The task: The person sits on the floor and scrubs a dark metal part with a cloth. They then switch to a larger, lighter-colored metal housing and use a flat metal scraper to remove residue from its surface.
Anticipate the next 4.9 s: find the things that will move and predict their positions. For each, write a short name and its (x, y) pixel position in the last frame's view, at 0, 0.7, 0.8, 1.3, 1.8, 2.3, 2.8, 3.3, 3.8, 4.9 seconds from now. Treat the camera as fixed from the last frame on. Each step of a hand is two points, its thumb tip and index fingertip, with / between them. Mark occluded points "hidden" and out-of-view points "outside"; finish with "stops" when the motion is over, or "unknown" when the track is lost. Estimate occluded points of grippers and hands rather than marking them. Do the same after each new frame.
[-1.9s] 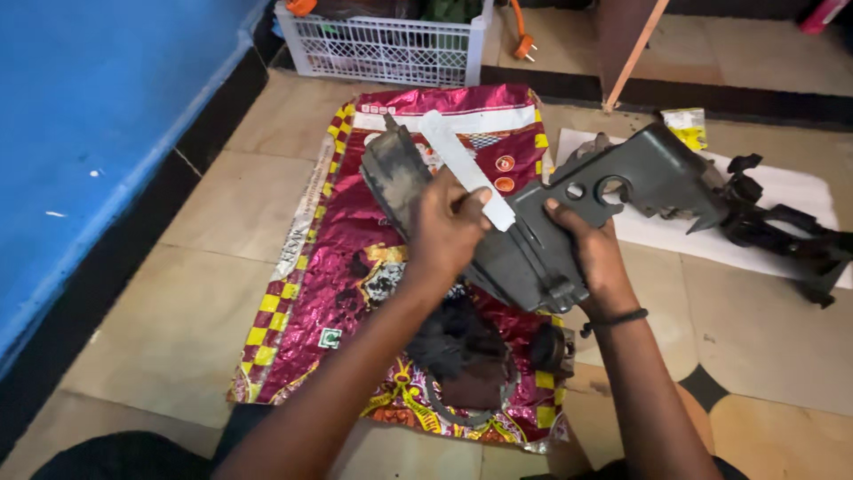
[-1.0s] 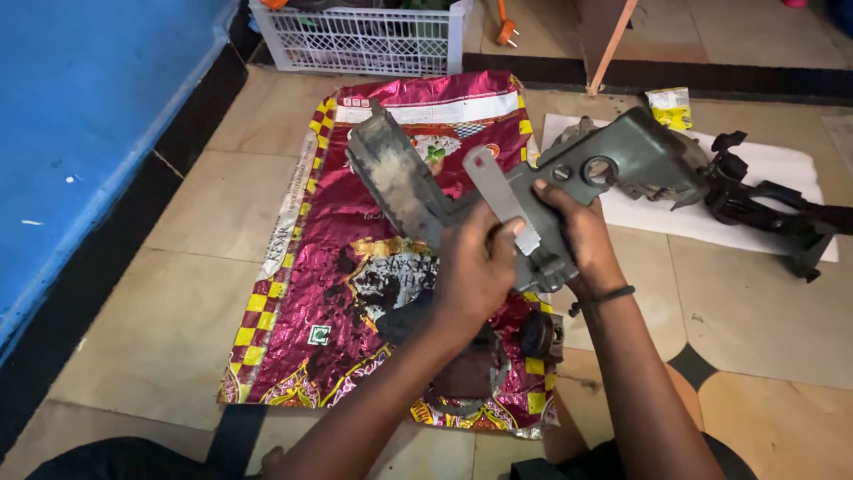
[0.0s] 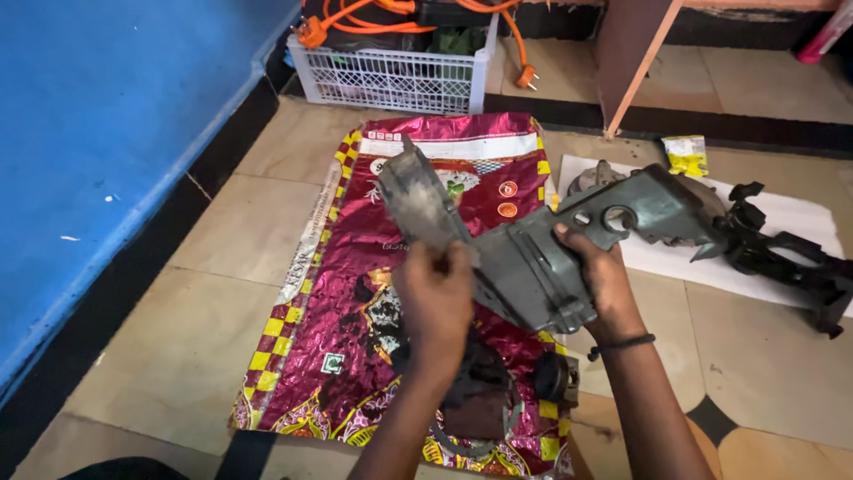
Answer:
flat metal scraper: (435, 232) (440, 223) (425, 232) (455, 217) (458, 209) (460, 201) (483, 178) (422, 223) (434, 211) (438, 205)
left hand: (459, 244)/(451, 256) (467, 233)/(458, 227) (453, 240)/(445, 230) (479, 224)/(475, 228) (482, 221)/(475, 214) (474, 220)/(468, 218) (491, 204)/(488, 196) (450, 227)/(443, 227) (458, 214)/(450, 204) (456, 226)/(456, 218)
right hand: (563, 230)/(565, 220) (561, 231)/(558, 228) (562, 231)/(562, 224) (561, 229)/(560, 224) (557, 227)/(554, 222) (560, 229)/(559, 222) (557, 231)/(552, 227) (556, 231)/(555, 226) (548, 241)/(547, 235) (548, 242)/(547, 237)

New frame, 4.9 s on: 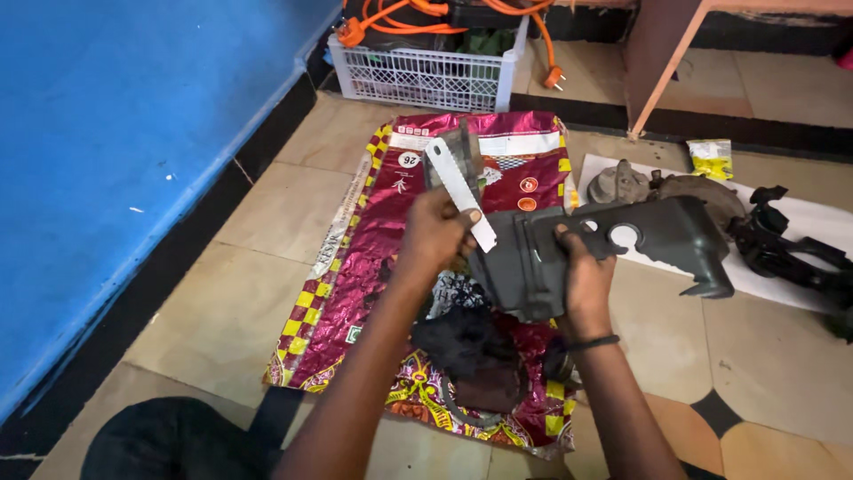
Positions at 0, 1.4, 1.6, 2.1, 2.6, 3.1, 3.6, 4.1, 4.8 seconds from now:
flat metal scraper: (461, 193) (474, 192) (468, 198) (493, 220) (514, 252) (508, 251) (404, 182) (461, 173) (467, 161)
left hand: (477, 213)/(478, 207) (488, 215)/(492, 198) (486, 215)/(485, 211) (510, 238)/(515, 228) (528, 271)/(520, 268) (525, 272)/(526, 261) (426, 186)/(426, 186) (476, 195)/(478, 186) (473, 181)/(472, 166)
right hand: (562, 233)/(562, 229) (568, 233)/(569, 226) (573, 234)/(570, 229) (568, 229)/(573, 222) (573, 228)/(572, 224) (576, 226)/(574, 225) (578, 224)/(578, 216) stops

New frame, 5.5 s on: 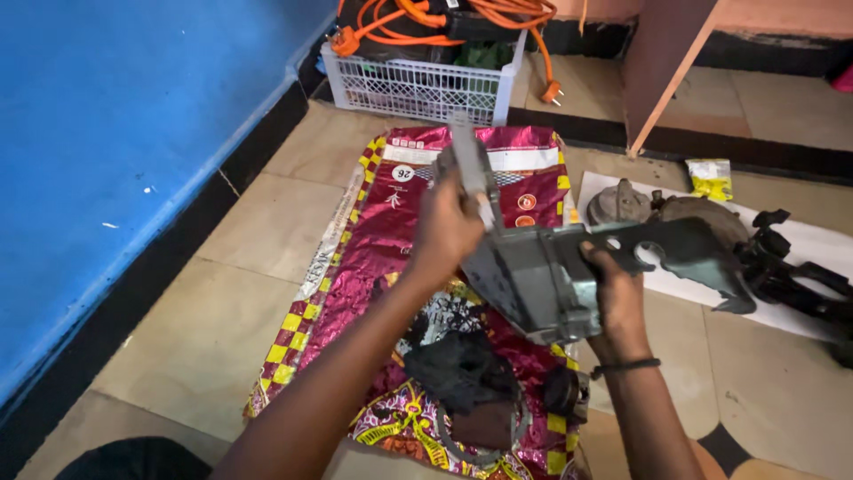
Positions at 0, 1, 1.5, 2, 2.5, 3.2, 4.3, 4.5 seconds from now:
flat metal scraper: (472, 173) (502, 219) (400, 145) (435, 207) (440, 198) (337, 243) (379, 184) (402, 198)
large grey metal housing: (560, 268) (558, 264) (555, 264) (554, 263) (572, 268) (544, 242) (548, 274) (550, 276)
left hand: (481, 197)/(480, 180) (504, 242)/(492, 239) (421, 162)/(418, 156) (455, 214)/(450, 204) (463, 219)/(464, 212) (367, 252)/(366, 255) (404, 207)/(405, 201) (412, 211)/(413, 204)
right hand: (588, 247)/(590, 240) (587, 245)/(598, 233) (580, 244)/(580, 237) (581, 241)/(577, 239) (620, 242)/(603, 250) (456, 212)/(484, 176) (465, 278)/(468, 256) (464, 278)/(467, 256)

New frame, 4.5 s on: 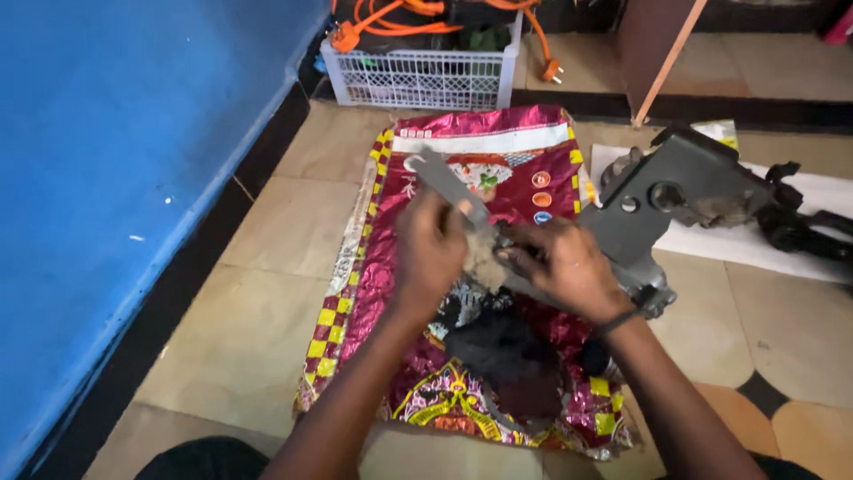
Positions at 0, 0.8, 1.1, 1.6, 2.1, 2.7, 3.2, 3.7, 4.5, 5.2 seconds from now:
flat metal scraper: (448, 184) (442, 182) (402, 181) (426, 188) (349, 204) (372, 206) (299, 310) (281, 346) (242, 289) (333, 197)
large grey metal housing: (594, 247) (589, 239) (581, 237) (580, 232) (574, 231) (555, 233) (568, 260) (550, 274) (535, 277) (534, 251)
left hand: (459, 196)/(459, 189) (471, 210)/(465, 204) (433, 198)/(430, 193) (432, 202)/(425, 204) (381, 209)/(384, 213) (402, 215)/(403, 218) (319, 323)/(315, 318) (302, 362)/(299, 356) (269, 292)/(264, 295) (359, 204)/(353, 201)
right hand: (508, 258)/(509, 237) (510, 259)/(511, 243) (508, 256)/(514, 246) (507, 254)/(511, 240) (512, 263)/(516, 243) (515, 272)/(519, 251) (500, 271)/(506, 264) (482, 281)/(489, 267) (477, 254)/(480, 234) (468, 259)/(471, 245)

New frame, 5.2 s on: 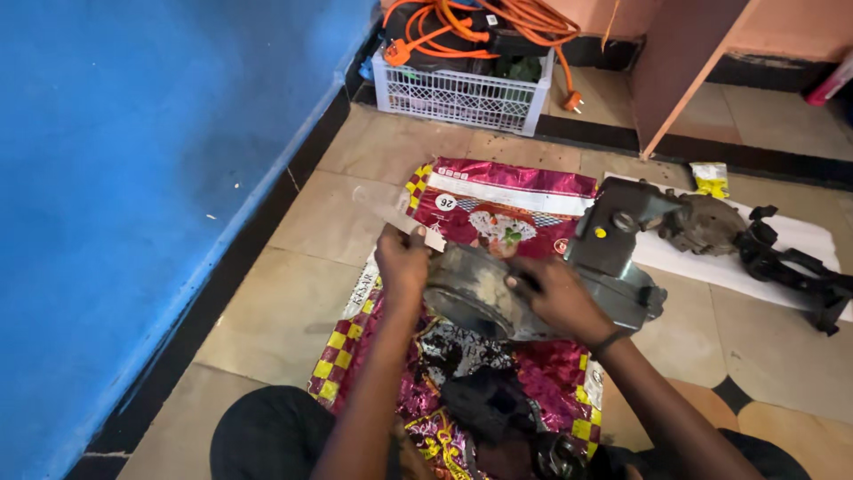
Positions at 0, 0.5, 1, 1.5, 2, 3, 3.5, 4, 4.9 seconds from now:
flat metal scraper: (400, 220) (400, 214) (412, 221) (406, 209) (416, 207) (403, 204) (416, 208) (417, 207) (392, 218)
large grey metal housing: (560, 280) (551, 268) (553, 267) (548, 265) (551, 265) (559, 252) (554, 259) (553, 256) (558, 253)
left hand: (421, 228)/(415, 224) (424, 226)/(415, 223) (427, 226)/(420, 219) (432, 228)/(428, 223) (437, 226)/(433, 220) (426, 217)/(419, 210) (438, 227)/(436, 221) (436, 225)/(431, 224) (419, 228)/(413, 221)
right hand: (508, 281)/(508, 269) (501, 285)/(503, 268) (506, 277)/(508, 266) (499, 278)/(500, 262) (501, 276)/(501, 263) (515, 266)/(515, 254) (505, 269)/(510, 262) (505, 271)/(506, 259) (517, 268)/(518, 253)

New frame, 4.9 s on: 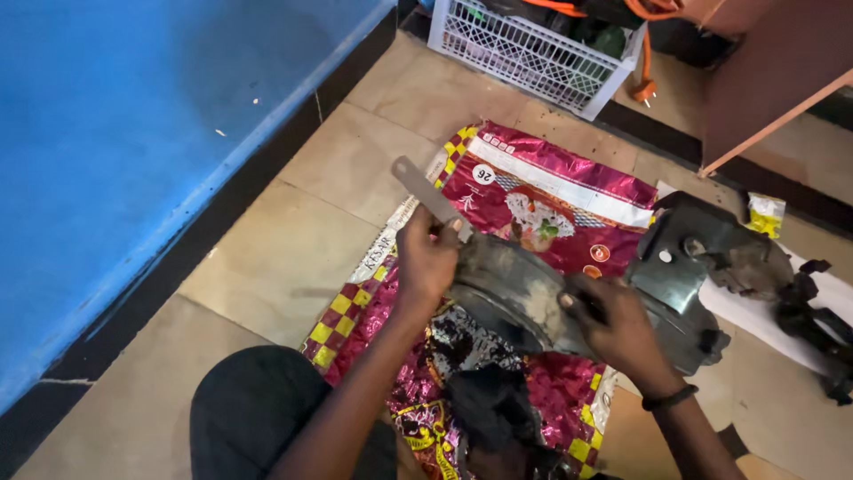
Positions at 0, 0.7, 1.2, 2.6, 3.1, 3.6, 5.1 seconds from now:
flat metal scraper: (431, 199) (435, 195) (438, 197) (441, 197) (450, 195) stops
left hand: (460, 219)/(455, 208) (460, 222)/(456, 212) (462, 227)/(463, 209) (471, 223)/(471, 217) (472, 223)/(471, 214) (466, 225)/(460, 219) (464, 225)/(463, 221)

